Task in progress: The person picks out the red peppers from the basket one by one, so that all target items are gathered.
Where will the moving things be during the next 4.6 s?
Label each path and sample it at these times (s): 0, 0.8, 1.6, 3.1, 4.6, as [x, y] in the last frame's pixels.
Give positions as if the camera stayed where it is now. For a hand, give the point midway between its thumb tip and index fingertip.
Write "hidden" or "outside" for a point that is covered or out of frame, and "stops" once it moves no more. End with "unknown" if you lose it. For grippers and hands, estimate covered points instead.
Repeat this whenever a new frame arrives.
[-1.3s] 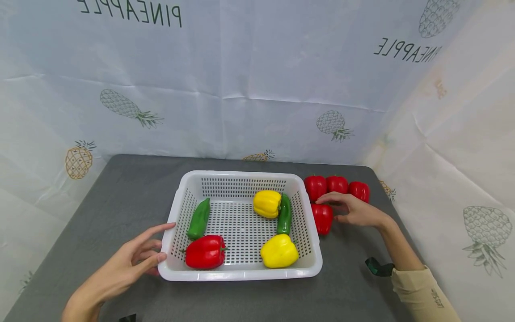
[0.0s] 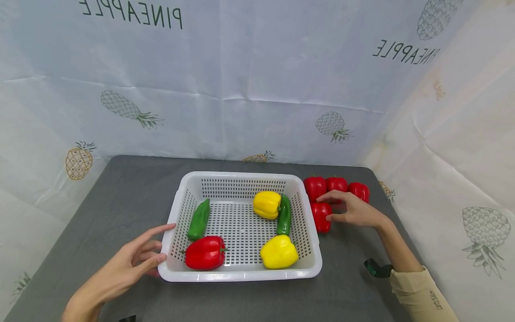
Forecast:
right hand: [325, 213] [327, 200] [299, 184] [210, 218] [201, 252]

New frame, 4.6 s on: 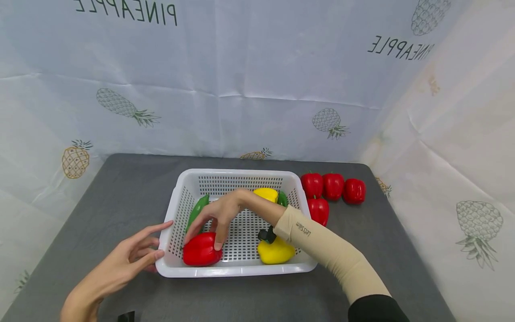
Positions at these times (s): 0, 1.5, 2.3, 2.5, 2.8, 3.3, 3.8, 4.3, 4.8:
red bell pepper: [203, 250] [220, 218] [268, 195] [283, 192] [304, 190] [330, 189] [345, 192] [348, 202] [348, 212]
right hand: [199, 249] [215, 217] [270, 192] [287, 189] [308, 185] [338, 188] [351, 189] [354, 198] [352, 208]

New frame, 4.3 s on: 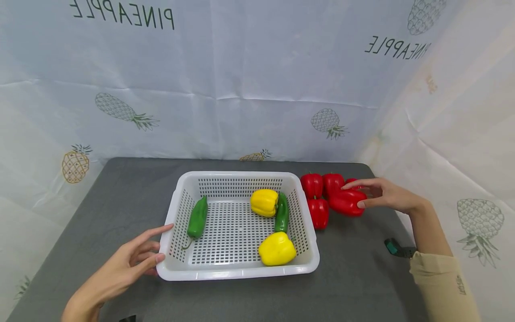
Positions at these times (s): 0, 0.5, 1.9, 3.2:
red bell pepper: [348, 202] [348, 212] [344, 215] [342, 214]
right hand: [354, 198] [352, 208] stops

